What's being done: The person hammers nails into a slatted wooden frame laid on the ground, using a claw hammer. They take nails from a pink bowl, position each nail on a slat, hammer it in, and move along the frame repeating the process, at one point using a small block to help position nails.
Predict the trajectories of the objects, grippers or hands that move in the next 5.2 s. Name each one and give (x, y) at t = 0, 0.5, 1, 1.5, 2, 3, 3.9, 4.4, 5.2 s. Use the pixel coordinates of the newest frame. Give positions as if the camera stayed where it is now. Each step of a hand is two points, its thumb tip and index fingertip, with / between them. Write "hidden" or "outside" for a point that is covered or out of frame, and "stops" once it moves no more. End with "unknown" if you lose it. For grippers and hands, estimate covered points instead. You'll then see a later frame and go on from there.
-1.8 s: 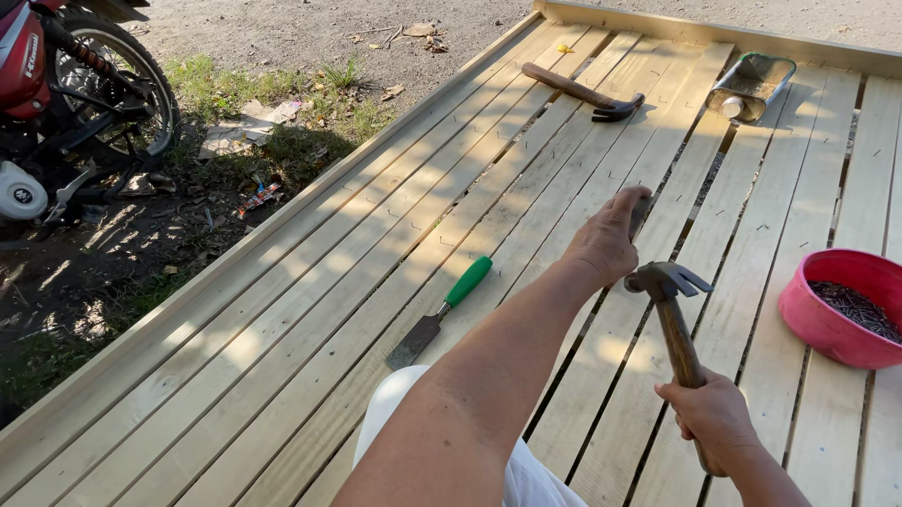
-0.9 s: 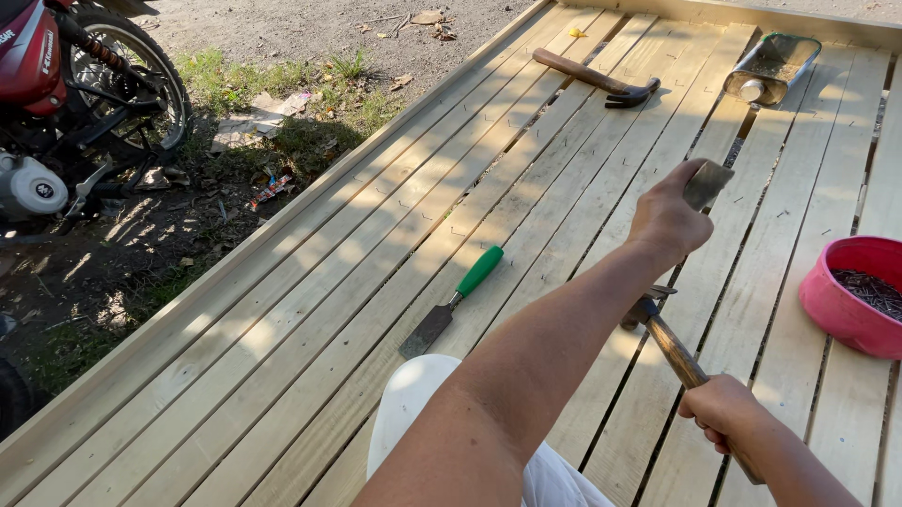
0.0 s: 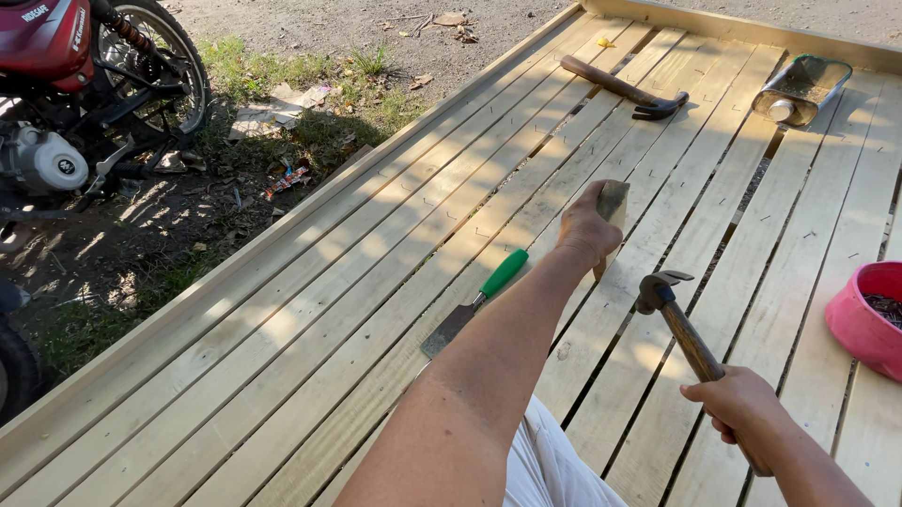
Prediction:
claw hammer with dark wooden handle: (693, 348) (889, 221) outside (895, 197) (876, 157) (804, 91) (712, 212) (667, 294) (615, 332)
wooden wedge block: (612, 218) (752, 193) (796, 186) (778, 175) (763, 145) (709, 64) (636, 123) (622, 181) (585, 211)
left hand: (612, 229)/(611, 178) (762, 209)/(743, 151) (804, 206)/(784, 152) (784, 200)/(765, 148) (765, 170)/(753, 122) (707, 94)/(707, 50) (636, 146)/(637, 107) (623, 204)/(617, 165) (586, 238)/(583, 197)
right hand: (679, 386)/(702, 396) (855, 271)/(883, 282) (897, 258)/outside (857, 244)/(890, 256) (848, 201)/(870, 213) (770, 135)/(786, 146) (676, 238)/(686, 247) (654, 327)/(667, 332) (614, 363)/(624, 366)

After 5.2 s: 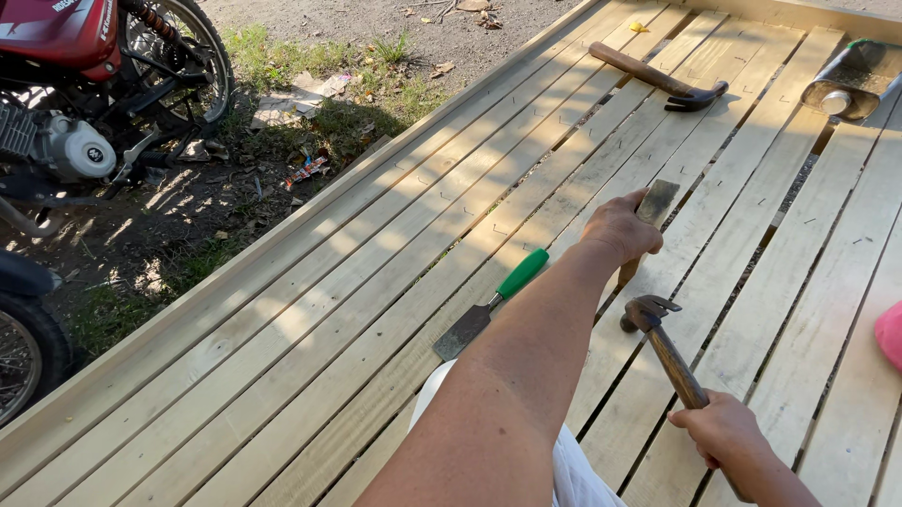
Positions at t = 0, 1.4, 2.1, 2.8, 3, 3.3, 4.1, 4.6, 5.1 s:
claw hammer with dark wooden handle: (678, 372) (652, 385) (653, 415) (627, 422) (618, 423) (601, 417) (586, 407) (557, 358) (543, 337)
wooden wedge block: (651, 213) (632, 250) (586, 245) (546, 271) (539, 275) (527, 281) (512, 295) stops
left hand: (651, 249)/(646, 193) (636, 287)/(630, 231) (604, 258)/(594, 212) (558, 289)/(544, 247) (551, 287)/(540, 244) (536, 295)/(526, 254) (523, 311)/(516, 272) stops
right hand: (676, 414)/(690, 419) (638, 428)/(650, 434) (629, 451)/(644, 459) (608, 461)/(621, 469) (600, 458)/(613, 468) (581, 452)/(593, 460) (564, 432)/(577, 441) (538, 389)/(549, 398) (530, 370)/(543, 378)

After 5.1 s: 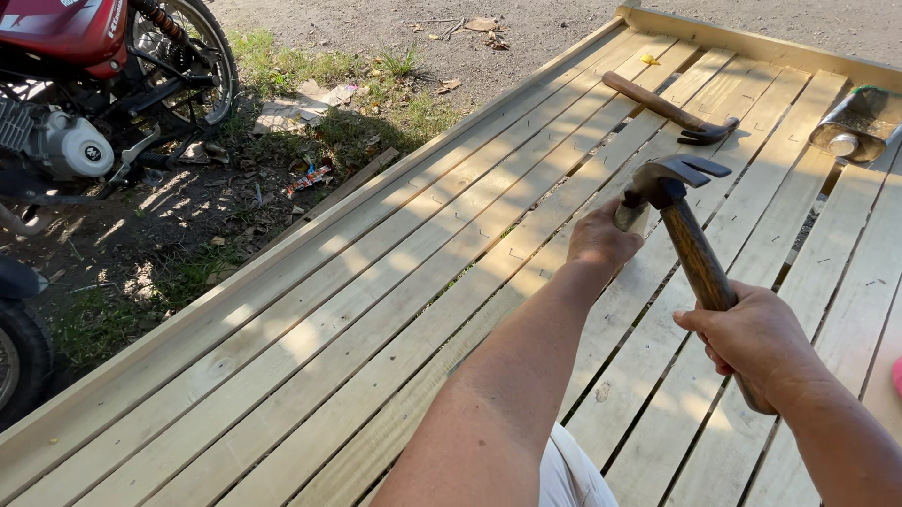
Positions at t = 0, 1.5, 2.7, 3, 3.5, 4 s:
claw hammer with dark wooden handle: (699, 263) (712, 238) (719, 227) (711, 237) (700, 234) (716, 203)
wooden wedge block: (631, 217) (629, 207) (629, 191) (625, 192) (628, 192) (632, 177)
left hand: (643, 233)/(636, 187) (628, 235)/(625, 185) (626, 220)/(628, 172) (629, 217)/(630, 169) (632, 207)/(634, 168) (628, 207)/(628, 159)
right hand: (676, 316)/(700, 326) (674, 288)/(695, 298) (680, 273)/(702, 287) (681, 284)/(704, 297) (682, 282)/(705, 296) (683, 253)/(705, 266)

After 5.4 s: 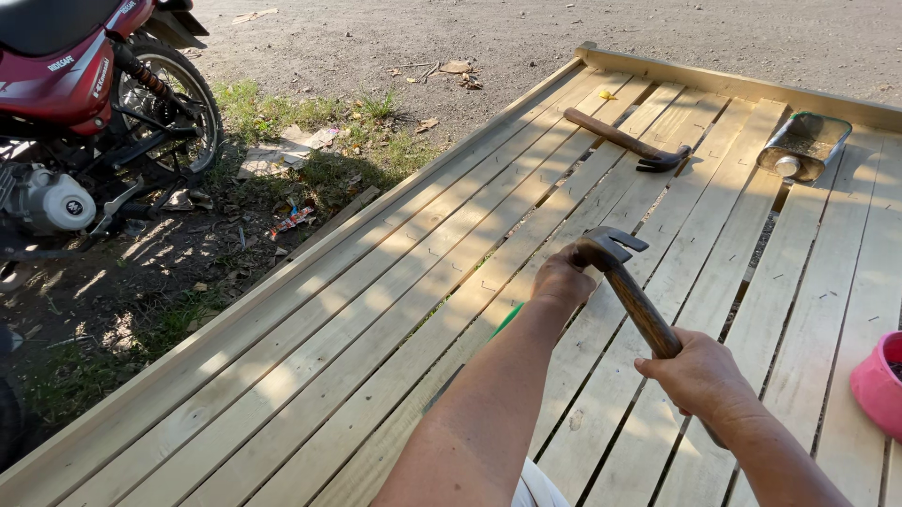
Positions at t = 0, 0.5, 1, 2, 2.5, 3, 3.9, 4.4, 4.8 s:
claw hammer with dark wooden handle: (645, 318) (669, 284) (686, 346) (649, 352) (661, 327) (658, 332) (615, 368) (608, 365) (597, 358)
wooden wedge block: (582, 263) (602, 232) (603, 206) (586, 205) (573, 205) (576, 201) (577, 211) (518, 272) (518, 272)
left hand: (593, 281)/(597, 249) (601, 268)/(600, 227) (600, 253)/(600, 216) (611, 245)/(591, 218) (604, 244)/(585, 220) (607, 236)/(586, 217) (607, 253)/(589, 222) (508, 286)/(506, 260) (503, 312)/(501, 296)
right hand: (634, 362)/(657, 373) (655, 328)/(680, 341) (658, 381)/(674, 393) (620, 385)/(635, 398) (618, 364)/(628, 374) (619, 366)/(630, 377) (604, 413)/(617, 417) (593, 409)/(607, 417) (579, 398)/(594, 403)

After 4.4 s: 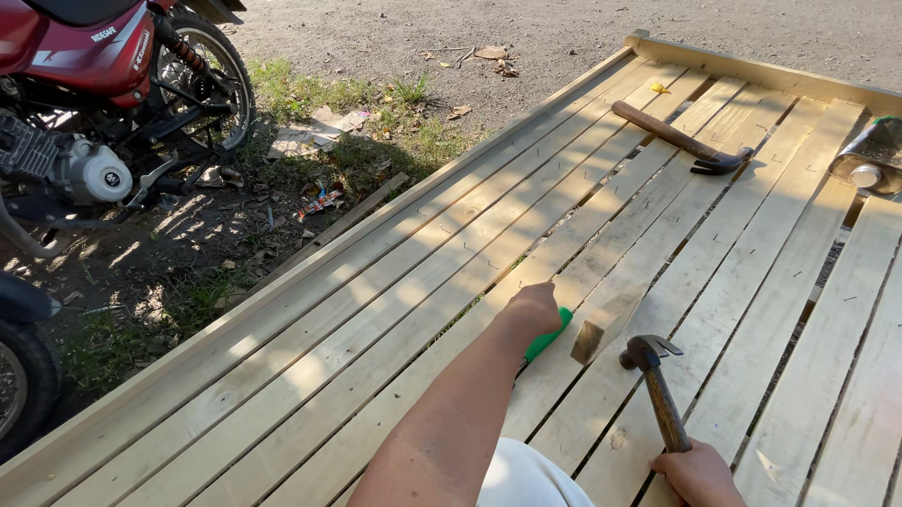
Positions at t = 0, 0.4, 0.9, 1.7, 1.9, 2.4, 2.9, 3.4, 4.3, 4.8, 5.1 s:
claw hammer with dark wooden handle: (665, 411) (654, 404) (654, 402) (677, 398) (685, 371) (702, 331) (697, 327) (823, 214) (676, 307) (651, 316) (623, 345)
wooden wedge block: (603, 318) (603, 318) (604, 320) (589, 323) (622, 311) (633, 261) (656, 285) (675, 256) (621, 228) stops
green-handled chisel: (530, 355) (530, 355) (530, 355) (530, 355) (530, 355) (530, 355) (530, 355) (530, 355) (529, 319) (498, 290) (466, 323)
left hand: (559, 318)/(557, 287) (551, 343)/(548, 324) (588, 387)/(580, 348) (568, 322)/(571, 326) (615, 277)/(598, 248) (645, 262)/(625, 238) (655, 268)/(640, 255) (666, 264)/(653, 238) (527, 343)/(519, 318) (506, 326)/(489, 303) (520, 323)/(503, 291)
right hand: (646, 457)/(662, 468) (631, 445)/(649, 453) (627, 442)/(650, 450) (645, 433)/(667, 446) (651, 399)/(670, 417) (668, 363)/(686, 382) (673, 365)/(699, 388) (738, 277)/(752, 306) (642, 342)/(656, 364) (615, 349)/(626, 362) (607, 377)/(629, 389)

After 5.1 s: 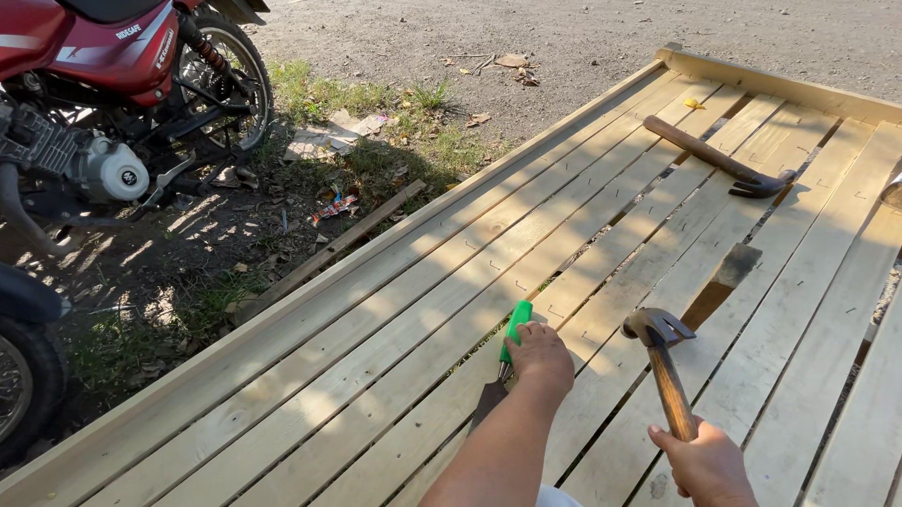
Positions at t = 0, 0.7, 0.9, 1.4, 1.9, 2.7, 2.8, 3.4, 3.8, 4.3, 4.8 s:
claw hammer with dark wooden handle: (671, 392) (709, 371) (682, 441) (754, 360) (716, 387) (609, 366) (620, 360) (663, 333) (745, 359) (820, 395) (801, 337)
wooden wedge block: (719, 287) (719, 287) (719, 287) (719, 287) (719, 287) (719, 287) (719, 287) (719, 287) (757, 402) (735, 358) (697, 298)
green-handled chisel: (505, 366) (503, 390) (503, 390) (503, 390) (503, 390) (510, 353) (530, 369) (581, 437) (743, 488) stops
left hand: (556, 360)/(536, 323) (570, 389)/(566, 369) (567, 395)/(562, 368) (566, 407)/(561, 378) (565, 407)/(561, 369) (513, 392)/(523, 376) (518, 406)/(533, 393) (650, 443)/(670, 436) (750, 371)/(748, 316) (732, 317)/(696, 263) (691, 286)/(671, 245)
right hand: (652, 427)/(678, 442) (678, 407)/(699, 430) (666, 486)/(682, 500) (695, 397)/(709, 424) (682, 431)/(698, 452) (581, 400)/(609, 421) (589, 393)/(620, 417) (645, 380)/(668, 396) (718, 410)/(740, 434) (769, 451)/(810, 488) (754, 390)/(784, 422)

